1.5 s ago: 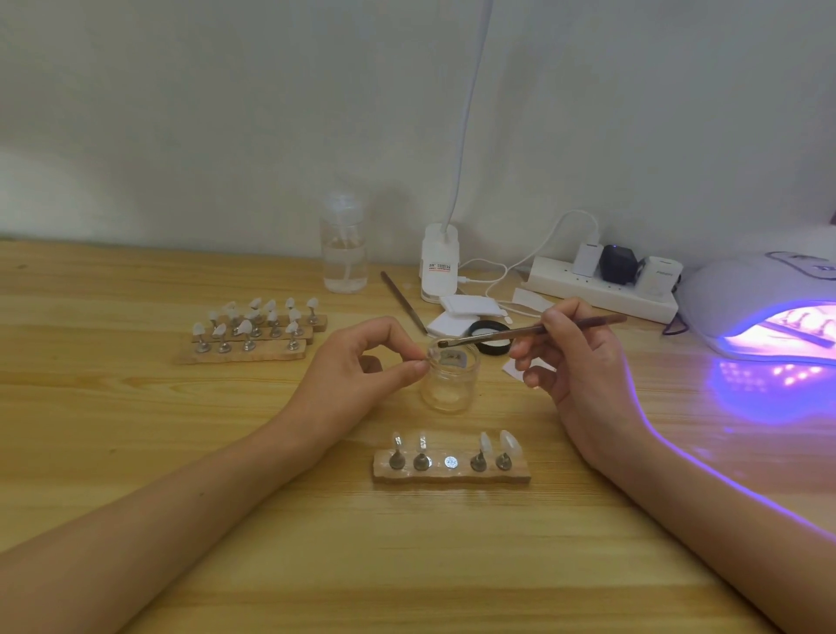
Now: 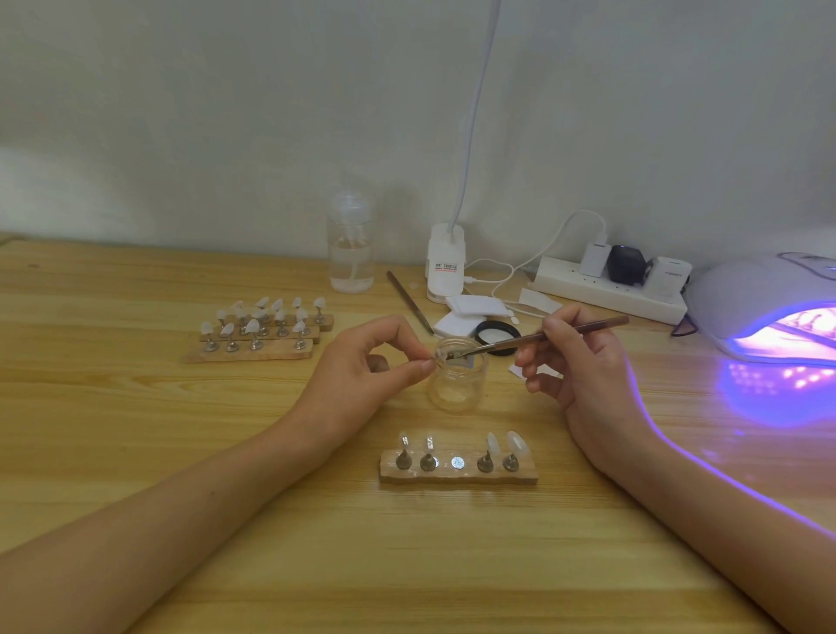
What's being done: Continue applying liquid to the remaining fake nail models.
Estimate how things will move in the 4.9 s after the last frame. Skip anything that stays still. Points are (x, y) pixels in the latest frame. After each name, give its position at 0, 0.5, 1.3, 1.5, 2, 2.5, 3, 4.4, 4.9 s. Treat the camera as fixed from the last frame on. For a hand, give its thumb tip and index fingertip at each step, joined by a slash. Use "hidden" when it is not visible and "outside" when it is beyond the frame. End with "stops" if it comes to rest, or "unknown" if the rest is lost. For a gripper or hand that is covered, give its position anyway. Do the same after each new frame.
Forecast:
brown nail brush: (538, 337) (535, 334) (530, 336) (537, 331) (537, 332) (539, 337) (540, 338) (590, 330) (606, 341)
right hand: (546, 315)/(547, 332) (544, 314)/(542, 331) (544, 312)/(539, 332) (551, 309)/(543, 329) (552, 309)/(544, 328) (549, 311)/(545, 331) (547, 315)/(542, 332) (600, 311)/(600, 327) (608, 334)/(605, 340)

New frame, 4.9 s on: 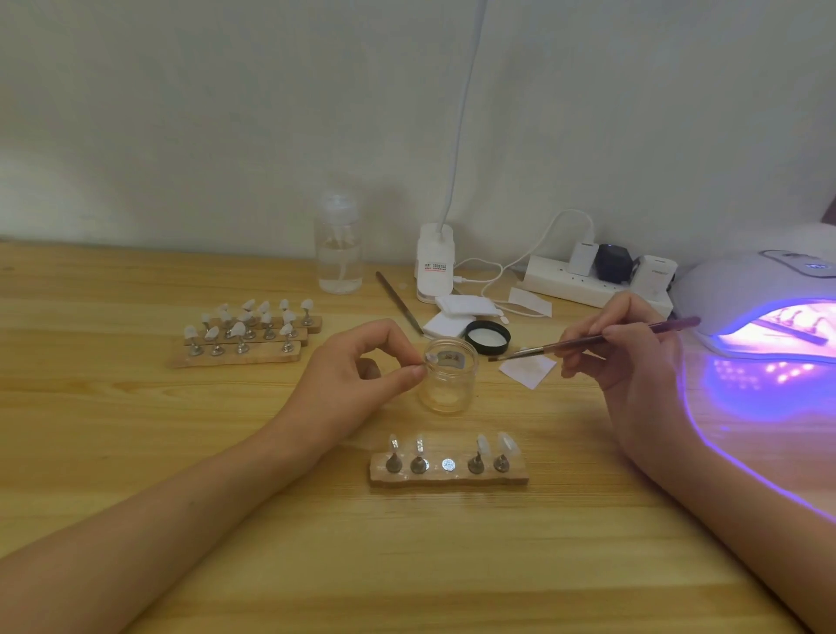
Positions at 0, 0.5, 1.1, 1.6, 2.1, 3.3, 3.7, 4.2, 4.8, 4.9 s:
brown nail brush: (594, 340) (576, 344) (573, 348) (573, 346) (568, 345) (515, 322) (529, 335) stops
fake nail on metal stand: (430, 362) (441, 392) (447, 452) (442, 448) (434, 463) stops
fake nail on metal stand: (478, 456) (478, 456) (478, 456) (478, 456) (471, 458) (478, 476) (421, 302) (415, 327) (420, 347) (424, 350)
left hand: (425, 372)/(417, 369) (452, 397)/(450, 390) (450, 462)/(451, 454) (443, 458)/(444, 452) (477, 472)/(478, 457) (487, 479)/(482, 470) (434, 319)/(429, 312) (414, 338)/(411, 332) (412, 359)/(414, 348) (414, 362)/(416, 354)
right hand: (596, 333)/(594, 339) (582, 331)/(581, 345) (576, 332)/(582, 348) (578, 330)/(584, 346) (573, 326)/(577, 344) (507, 302)/(518, 323) (540, 311)/(534, 330) (547, 310)/(537, 324) (543, 314)/(536, 324) (541, 317)/(535, 326)

